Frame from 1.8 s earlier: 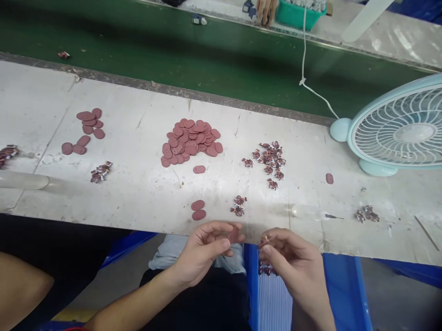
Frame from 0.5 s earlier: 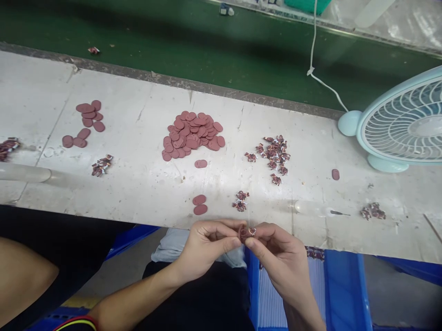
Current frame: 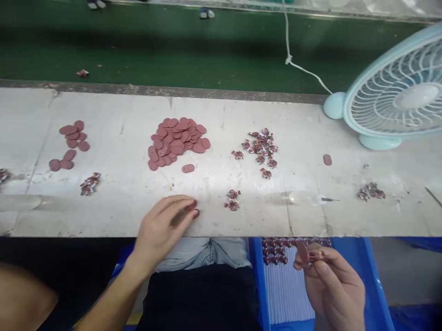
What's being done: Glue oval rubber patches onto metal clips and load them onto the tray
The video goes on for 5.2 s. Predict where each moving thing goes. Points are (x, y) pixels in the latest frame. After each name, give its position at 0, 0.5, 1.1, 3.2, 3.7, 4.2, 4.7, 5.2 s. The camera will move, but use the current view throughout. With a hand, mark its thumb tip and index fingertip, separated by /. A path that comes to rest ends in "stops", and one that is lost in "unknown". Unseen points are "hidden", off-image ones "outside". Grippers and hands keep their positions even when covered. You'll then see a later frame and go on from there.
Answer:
translucent glue bottle: (303, 198) (303, 198) (303, 198) (307, 269) (300, 271) (311, 205) hidden hidden
maroon oval rubber patch: (303, 253) (297, 260) (289, 255) hidden hidden hidden hidden hidden
small metal clip: (315, 256) (299, 259) (291, 254) hidden hidden hidden hidden hidden
maroon oval rubber patch: (191, 204) (190, 196) (194, 208) (236, 238) (235, 238) (223, 234) (187, 232) (179, 229)
small metal clip: (83, 73) (83, 73) (83, 73) (83, 73) (83, 73) (83, 73) (83, 73) (171, 47)
left hand: (194, 215)/(198, 204) (191, 201)/(191, 195) (198, 208)/(193, 208) (234, 242)/(242, 226) (234, 241)/(241, 225) (220, 234)/(229, 221) (186, 229)/(198, 218) (177, 227)/(189, 215)
right hand: (313, 259)/(312, 251) (301, 261)/(301, 262) (290, 254)/(292, 253) (288, 263)/(281, 236) (279, 262)/(279, 238) (331, 195)/(317, 187) (195, 92)/(200, 97) (189, 72)/(195, 76)

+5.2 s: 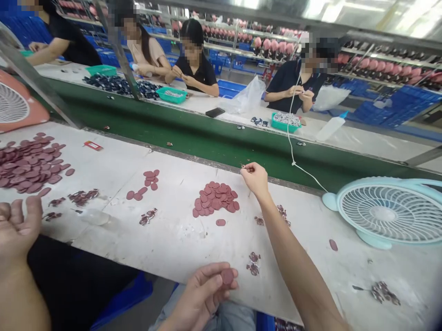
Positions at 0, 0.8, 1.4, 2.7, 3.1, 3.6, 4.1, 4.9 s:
maroon oval rubber patch: (227, 276) (248, 292) (249, 293) (233, 281) (223, 270) (218, 263) (241, 291) (245, 293)
small metal clip: (244, 166) (254, 289) (255, 290) (269, 281) (270, 278) (267, 278) (249, 290) (251, 291)
left hand: (224, 274)/(229, 266) (247, 298)/(247, 283) (248, 299)/(248, 302) (229, 280)/(235, 273) (217, 268)/(222, 261) (214, 265)/(219, 257) (238, 294)/(237, 282) (241, 298)/(241, 296)
right hand: (242, 168)/(243, 169) (252, 296)/(251, 295) (254, 302)/(253, 296) (274, 278)/(269, 279) (275, 277)/(270, 274) (274, 279)/(269, 276) (248, 303)/(246, 287) (250, 303)/(247, 292)

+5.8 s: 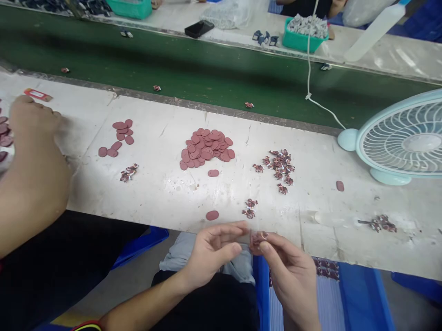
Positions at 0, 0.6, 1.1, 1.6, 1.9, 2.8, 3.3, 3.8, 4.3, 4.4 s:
translucent glue bottle: (330, 219) (330, 219) (330, 219) (330, 219) (330, 219) (333, 220) (335, 220) (304, 258) (294, 252) (296, 253)
maroon oval rubber patch: (254, 245) (315, 299) (304, 283) hidden hidden hidden hidden hidden hidden hidden
small metal clip: (261, 237) (317, 299) (306, 283) hidden hidden hidden hidden hidden hidden hidden
maroon oval rubber patch: (212, 215) (216, 209) (210, 211) (206, 206) (212, 206) (210, 206) (231, 221) (246, 234) stops
left hand: (239, 246)/(241, 234) (219, 219)/(220, 207) (217, 214)/(216, 202) (211, 207)/(209, 201) (214, 211)/(218, 205) (208, 206)/(211, 199) (227, 223)/(228, 212) (242, 236)/(246, 224) stops
right hand: (265, 251)/(264, 241) (320, 300)/(319, 300) (301, 282)/(306, 280) (335, 289)/(329, 288) (296, 148)/(285, 157) (320, 183)/(300, 177) (345, 219)/(332, 209) (286, 247)/(289, 234) (277, 241)/(283, 232) (281, 244)/(285, 234)

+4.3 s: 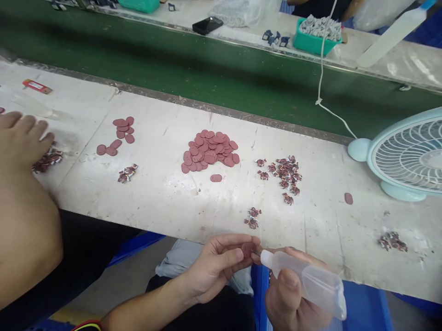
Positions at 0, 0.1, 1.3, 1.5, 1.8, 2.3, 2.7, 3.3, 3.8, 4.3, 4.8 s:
translucent glue bottle: (306, 280) (309, 283) (319, 235) stops
maroon oval rubber patch: (248, 249) (248, 250) (242, 247) (235, 241) (232, 239) (227, 240) (235, 249) (238, 255) (241, 252) (244, 251) (271, 248)
small metal clip: (254, 212) (254, 212) (254, 212) (254, 212) (253, 212) (249, 210) (259, 256) (246, 251) (246, 247) (247, 245) (277, 245)
left hand: (244, 252)/(250, 238) (245, 252)/(250, 238) (238, 246)/(245, 236) (231, 242)/(237, 232) (228, 240)/(234, 230) (225, 243)/(230, 233) (233, 255)/(234, 239) (235, 266)/(233, 254) (237, 260)/(237, 262) (240, 259)/(240, 260) (240, 229)/(246, 220)
right hand: (286, 264)/(291, 252) (289, 267)/(294, 254) (335, 235)/(319, 222) (346, 237)/(321, 224) (259, 218)/(261, 228) (248, 215)/(251, 209) (258, 265)/(254, 251) (247, 260)/(237, 251) (247, 259)/(238, 250) (250, 257)/(242, 247) (287, 252)/(279, 244)

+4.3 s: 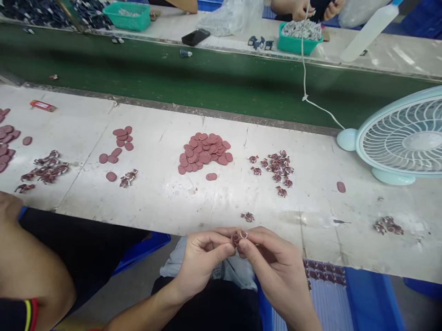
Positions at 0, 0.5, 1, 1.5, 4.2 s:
maroon oval rubber patch: (236, 238) (263, 235) (286, 260) (308, 271) hidden
small metal clip: (242, 235) (275, 236) (301, 265) (327, 282) hidden
maroon oval rubber patch: (211, 177) (211, 177) (220, 189) (228, 201) (210, 225)
left hand: (233, 246)/(234, 247) (233, 219)/(238, 211) (240, 188)/(243, 164) (230, 220)/(239, 197) (215, 231)/(218, 218)
right hand: (242, 243)/(235, 235) (277, 238)/(270, 231) (298, 266)/(290, 254) (324, 285)/(319, 272) (351, 281)/(327, 272)

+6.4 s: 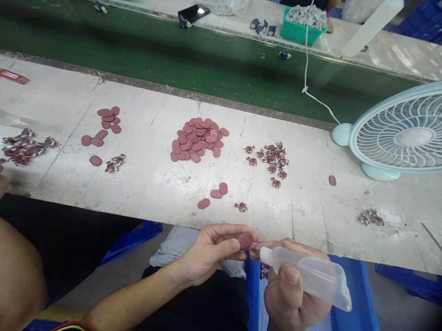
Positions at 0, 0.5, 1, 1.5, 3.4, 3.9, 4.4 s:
translucent glue bottle: (307, 274) (302, 215) (301, 212) stops
small metal clip: (241, 207) (241, 207) (240, 207) (243, 235) (294, 284) (293, 279) hidden
maroon oval rubber patch: (244, 240) (226, 228) (218, 226) (232, 236) (294, 284) (292, 280) hidden
left hand: (241, 242)/(248, 228) (224, 228)/(231, 218) (215, 226)/(222, 215) (230, 242)/(235, 224) unknown
right hand: (283, 258)/(290, 244) (321, 215)/(305, 204) (243, 211)/(236, 202) (242, 247)/(241, 236) (295, 286)/(298, 285) (293, 281)/(296, 281) (316, 279)/(316, 270)

